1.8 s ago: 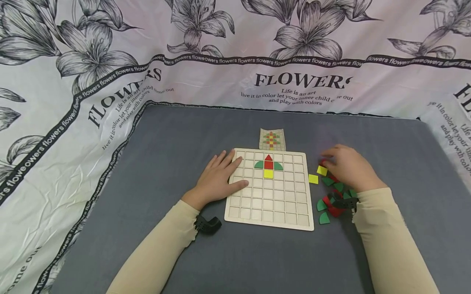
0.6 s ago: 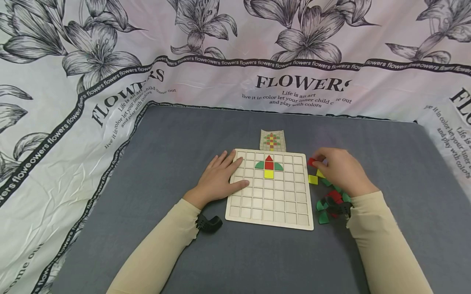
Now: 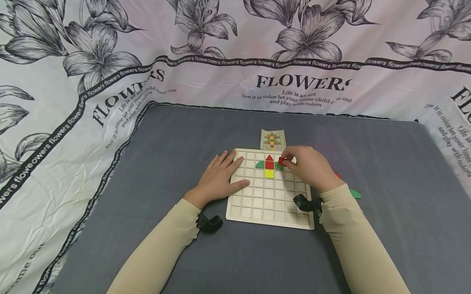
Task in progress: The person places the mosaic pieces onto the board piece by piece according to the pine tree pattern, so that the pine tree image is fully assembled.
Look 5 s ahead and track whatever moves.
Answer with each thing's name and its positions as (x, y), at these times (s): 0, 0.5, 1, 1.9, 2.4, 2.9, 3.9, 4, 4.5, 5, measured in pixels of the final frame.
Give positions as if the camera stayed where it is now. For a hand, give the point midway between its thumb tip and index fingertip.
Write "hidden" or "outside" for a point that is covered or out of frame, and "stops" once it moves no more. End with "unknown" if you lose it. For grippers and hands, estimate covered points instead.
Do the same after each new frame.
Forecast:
red square mosaic tile: (283, 161) (266, 166) (259, 171) stops
right hand: (285, 163) (269, 166) (261, 171) (263, 174) (268, 171) (286, 167) (326, 171) (329, 172) (335, 177) (335, 178)

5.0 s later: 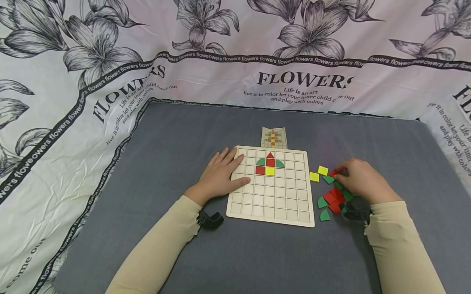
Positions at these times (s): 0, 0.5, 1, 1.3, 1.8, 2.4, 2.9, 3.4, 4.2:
red square mosaic tile: (335, 174) (335, 174) (332, 173) (327, 170) (305, 167) (287, 168) (281, 171) stops
right hand: (336, 176) (336, 176) (333, 176) (328, 171) (307, 167) (290, 169) (284, 171) stops

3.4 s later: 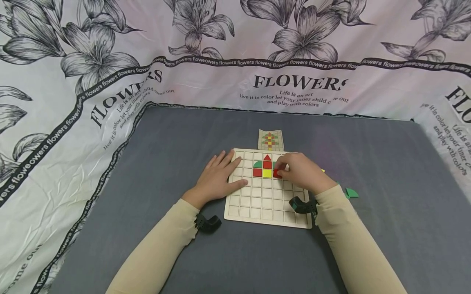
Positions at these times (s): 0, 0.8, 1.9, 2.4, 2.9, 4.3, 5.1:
green quarter-circle mosaic tile: (335, 186) (335, 186) (335, 186) (335, 186) (335, 186) (330, 179) (307, 170)
right hand: (280, 172) (281, 174) (310, 178) (324, 182) (339, 185) (330, 180) (307, 169)

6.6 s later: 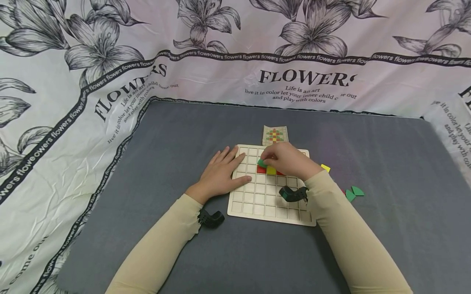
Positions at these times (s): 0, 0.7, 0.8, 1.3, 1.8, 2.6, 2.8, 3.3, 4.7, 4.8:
green quarter-circle mosaic tile: (262, 163) (251, 169) stops
right hand: (266, 162) (253, 166) (253, 167) (253, 168) (255, 168) (279, 171) (287, 172) (308, 174) (328, 181) (328, 182)

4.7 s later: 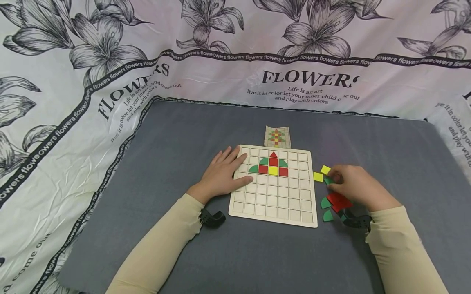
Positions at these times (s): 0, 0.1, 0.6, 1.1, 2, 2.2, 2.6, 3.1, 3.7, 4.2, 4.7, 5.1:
green quarter-circle mosaic tile: (329, 181) (329, 182) (326, 181) (312, 174) (293, 173) stops
right hand: (330, 182) (330, 183) (330, 184) (315, 176) (296, 171) (295, 171) (295, 173) (301, 173) (317, 172) (331, 184) (339, 192) (340, 192)

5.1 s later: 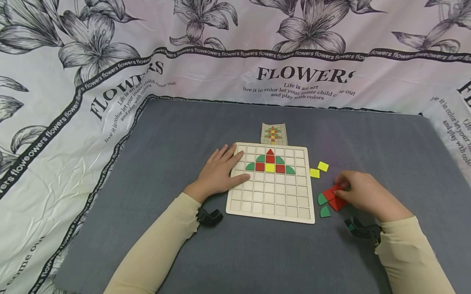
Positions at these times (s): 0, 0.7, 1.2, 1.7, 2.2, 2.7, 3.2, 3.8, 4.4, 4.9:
red square mosaic tile: (337, 189) (322, 175) (295, 170) (276, 173) (271, 177) stops
right hand: (337, 188) (321, 178) (297, 173) (279, 174) (273, 176) (272, 175) (273, 177) (283, 177) (305, 179) (319, 194)

